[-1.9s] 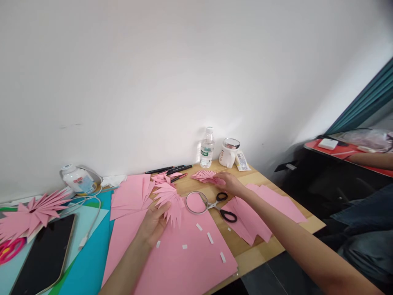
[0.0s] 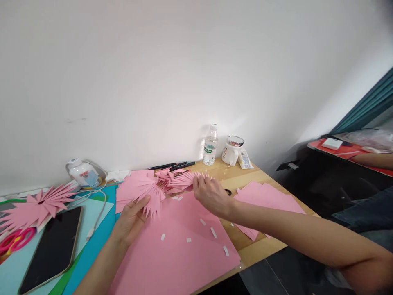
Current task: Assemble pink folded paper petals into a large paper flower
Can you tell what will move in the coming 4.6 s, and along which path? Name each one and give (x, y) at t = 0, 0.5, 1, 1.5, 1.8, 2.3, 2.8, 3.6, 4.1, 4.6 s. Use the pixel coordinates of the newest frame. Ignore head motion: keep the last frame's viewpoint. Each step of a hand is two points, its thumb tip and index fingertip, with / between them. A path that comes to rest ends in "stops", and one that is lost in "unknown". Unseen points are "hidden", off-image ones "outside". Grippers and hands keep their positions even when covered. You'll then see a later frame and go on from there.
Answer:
short pink paper petal fan: (151, 197) (137, 234) (146, 246) (153, 247) (154, 244) (159, 244) (160, 244) (162, 239) (161, 239) (160, 243)
long pink paper petal arc: (190, 180) (179, 219) (178, 216) (178, 214) (178, 211) (178, 212) (180, 215) (187, 228) stops
left hand: (152, 196)/(150, 194) (141, 223)/(140, 227) (148, 234)/(147, 231) (153, 227)/(151, 232) (153, 226)/(152, 228) (157, 225)/(156, 225) (156, 224)/(159, 223) (163, 220)/(160, 224) (165, 219)/(161, 225) (159, 220)/(153, 219)
right hand: (205, 186)/(199, 186) (177, 214)/(180, 213) (181, 245)/(169, 220) (174, 237)/(165, 228) (173, 235)/(164, 224) (173, 234)/(165, 226) (175, 227)/(168, 223) (166, 217)/(165, 221) (169, 216)/(167, 222) (170, 219)/(164, 219)

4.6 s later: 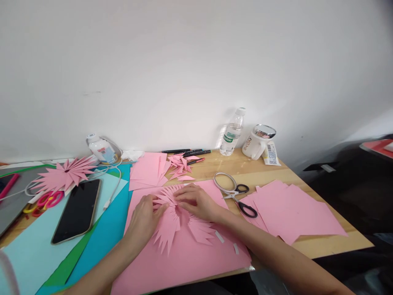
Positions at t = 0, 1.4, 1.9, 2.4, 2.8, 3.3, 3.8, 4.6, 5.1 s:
short pink paper petal fan: (168, 225) (170, 227) (170, 228) (170, 228) (169, 228) (170, 228) (171, 227) (168, 248) (168, 248)
long pink paper petal arc: (196, 218) (192, 222) (191, 223) (191, 223) (192, 221) (191, 221) (192, 221) (203, 239) (203, 239)
thin white tape roll: (225, 183) (225, 183) (225, 183) (225, 183) (225, 183) (225, 183) (225, 183) (224, 182) (194, 183)
left hand: (168, 204)/(162, 201) (167, 216)/(172, 208) (168, 217)/(175, 208) (168, 218)/(176, 207) (168, 218)/(174, 208) (169, 218)/(176, 208) (170, 216)/(174, 207) (163, 198)/(165, 189) (196, 193)/(188, 163)
right hand: (179, 204)/(173, 204) (177, 206)/(174, 205) (178, 205)/(173, 204) (179, 208)/(174, 205) (178, 209)/(174, 205) (177, 208)/(173, 207) (178, 208)/(173, 208) (228, 194)/(224, 194) (207, 198)/(204, 199)

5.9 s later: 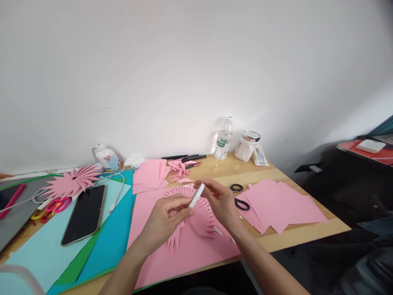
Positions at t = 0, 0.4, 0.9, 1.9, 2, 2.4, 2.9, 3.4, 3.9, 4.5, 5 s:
thin white tape roll: (196, 196) (195, 194) (190, 197) (180, 192) (176, 194) (174, 193) (173, 192) (177, 193) (187, 192) (192, 198) (158, 189)
black-handled scissors: (238, 197) (238, 197) (238, 197) (234, 196) (234, 197) (237, 192) (249, 189) (226, 192) (210, 225) (211, 221) (221, 196)
left hand: (196, 210)/(199, 210) (193, 204)/(198, 205) (187, 199)/(191, 197) (170, 192)/(163, 182) (166, 191)/(159, 181) (163, 194)/(156, 182) (171, 195)/(164, 176) (174, 194)/(169, 184) (185, 204)/(178, 203) (188, 211)/(184, 211) (158, 201)/(172, 193)
right hand: (201, 185)/(196, 183) (197, 193)/(194, 179) (198, 196)/(199, 206) (240, 200)/(228, 193) (240, 201)/(227, 193) (244, 193)/(233, 185) (247, 193)/(242, 186) (221, 194)/(219, 187) (213, 215)/(198, 243) (213, 214)/(207, 235) (217, 216)/(212, 202)

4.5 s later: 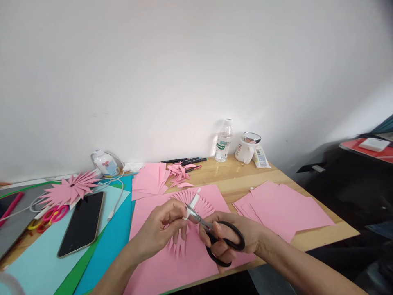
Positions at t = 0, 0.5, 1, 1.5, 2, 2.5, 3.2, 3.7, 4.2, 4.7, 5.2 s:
short pink paper petal fan: (177, 243) (177, 243) (177, 243) (172, 230) stops
long pink paper petal arc: (202, 206) (202, 206) (202, 206) (202, 206) (190, 200) (190, 196) (191, 193) (191, 194) (193, 193) (196, 194) (197, 196)
thin white tape roll: (192, 205) (157, 195) (149, 202) stops
black-handled scissors: (212, 232) (223, 204) (212, 209) (221, 197) (223, 192) stops
small white tape piece: (186, 215) hidden hidden hidden (168, 207) (173, 206) (173, 206) (174, 208) stops
left hand: (188, 220)/(184, 220) (157, 209)/(172, 199) (178, 204)/(179, 204) (166, 200)/(169, 206) (166, 207)/(171, 210) (168, 207)/(174, 209) (168, 206)/(174, 207) (170, 207)/(176, 209) (170, 207)/(177, 209) (168, 205)/(174, 209) (169, 207)/(178, 212)
right hand: (214, 224)/(209, 246) (218, 225)/(213, 209) (206, 221)/(205, 205) (219, 208)/(213, 194) (183, 227)/(179, 219) (180, 229)/(177, 219) stops

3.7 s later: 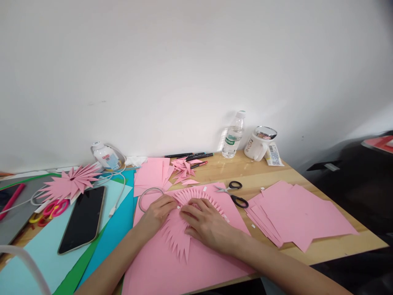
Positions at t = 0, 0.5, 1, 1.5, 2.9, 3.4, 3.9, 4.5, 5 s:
long pink paper petal arc: (203, 202) (204, 201) (208, 202) stops
left hand: (174, 207)/(180, 209) (173, 206)/(181, 208) (172, 205)/(179, 208) (173, 207)/(182, 212) (177, 211)/(183, 213) (178, 200)/(179, 205) (178, 208)/(184, 208) stops
right hand: (185, 230)/(182, 219) (185, 230)/(182, 219) (185, 230)/(180, 217) (186, 232)/(181, 219) (185, 212)/(185, 216) stops

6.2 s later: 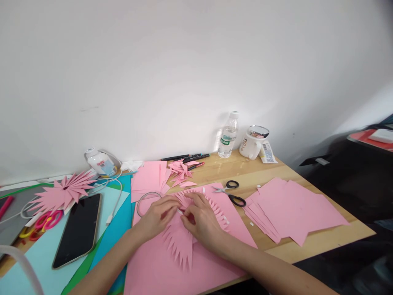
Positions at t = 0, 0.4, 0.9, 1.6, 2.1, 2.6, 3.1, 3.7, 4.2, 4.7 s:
left hand: (176, 209)/(183, 210) (178, 208)/(182, 215) (175, 214)/(178, 219) (174, 211)/(177, 217) (179, 215)/(179, 223) (175, 218)/(178, 220) (175, 220)/(177, 220) (172, 218)/(176, 220) (174, 219)/(176, 221) (174, 221)/(176, 220)

